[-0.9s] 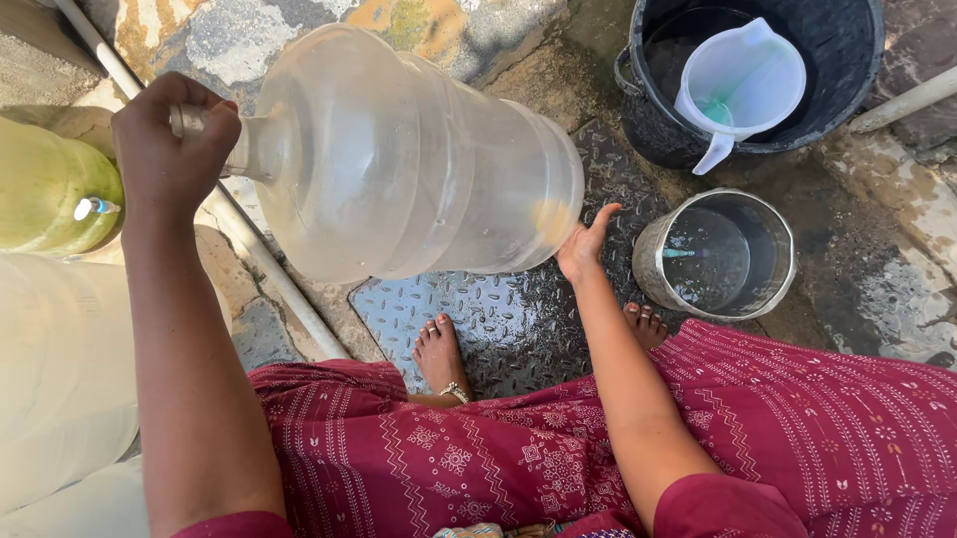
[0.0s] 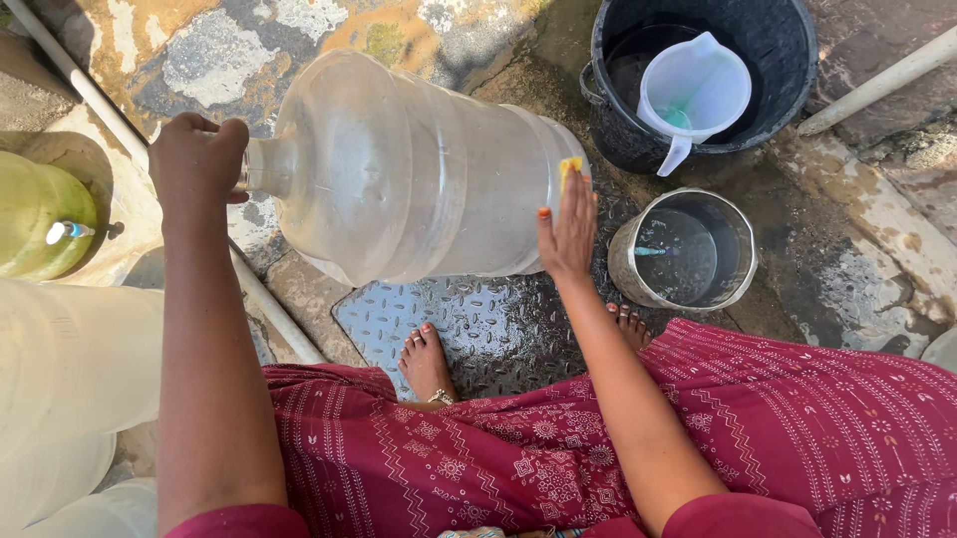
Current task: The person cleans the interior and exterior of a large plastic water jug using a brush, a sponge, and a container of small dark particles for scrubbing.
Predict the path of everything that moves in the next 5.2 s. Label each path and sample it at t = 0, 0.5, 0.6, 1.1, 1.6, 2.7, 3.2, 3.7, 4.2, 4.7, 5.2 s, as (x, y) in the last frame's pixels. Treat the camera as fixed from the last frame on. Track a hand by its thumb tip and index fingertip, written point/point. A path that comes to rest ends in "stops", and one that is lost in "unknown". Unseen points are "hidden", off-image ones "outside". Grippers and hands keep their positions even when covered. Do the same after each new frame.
large clear plastic water jug: (419, 176) (408, 174) (410, 176) (402, 167) (405, 168) (394, 172) (384, 181) (381, 177) (388, 166) (399, 158) (406, 157)
yellow sponge: (570, 173) (560, 210) (581, 205) (472, 166) (443, 187) (390, 117) (353, 103) (358, 119) (455, 184) (452, 200) (586, 168)
left hand: (233, 130)/(219, 133) (224, 122)/(206, 143) (234, 119)/(207, 148) (249, 125)/(204, 130) (251, 127)/(206, 129) (274, 128)/(233, 126) (273, 137)/(234, 134) (269, 134)/(231, 132) (265, 127)/(230, 124) (266, 124)/(231, 122) (255, 136)/(224, 132)
right hand: (538, 209)/(567, 163) (627, 196)/(563, 198) (627, 186)/(573, 179) (471, 230)/(488, 157) (446, 268)/(457, 181) (406, 207)/(399, 112) (350, 188)/(354, 93) (336, 228)/(350, 127) (431, 261)/(458, 191) (436, 284)/(459, 201) (598, 181)/(583, 166)

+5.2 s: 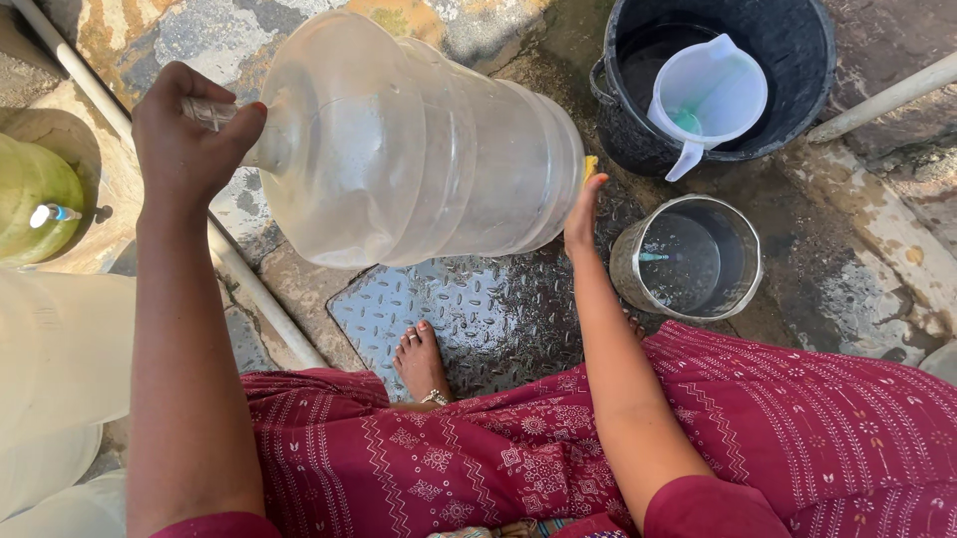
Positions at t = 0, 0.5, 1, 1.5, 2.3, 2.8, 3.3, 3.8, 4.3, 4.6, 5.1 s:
large clear plastic water jug: (407, 149) (407, 162) (408, 160) (411, 158) (409, 171) (404, 179) (406, 168) (404, 162) (402, 171) (406, 163) (412, 157)
yellow sponge: (589, 170) (584, 184) (517, 175) (547, 224) (506, 172) (445, 190) (454, 218) (415, 93) (422, 86) (432, 247) (506, 178)
left hand: (251, 119)/(218, 114) (239, 101)/(205, 113) (235, 102)/(193, 106) (229, 101)/(204, 105) (257, 110)/(204, 107) (269, 117)/(221, 108) (289, 102)/(244, 95) (286, 104)/(241, 95) (291, 112)/(249, 101) (282, 110)/(240, 101) (279, 112)/(238, 105)
right hand: (601, 184)/(586, 168) (615, 183)/(581, 168) (479, 239)/(516, 169) (616, 218)/(551, 215) (483, 223)/(508, 162) (443, 250)/(452, 157) (409, 288)/(453, 200) (381, 157)/(388, 88) (349, 180)/(409, 73) (383, 308)/(435, 223) (491, 235)/(515, 159)

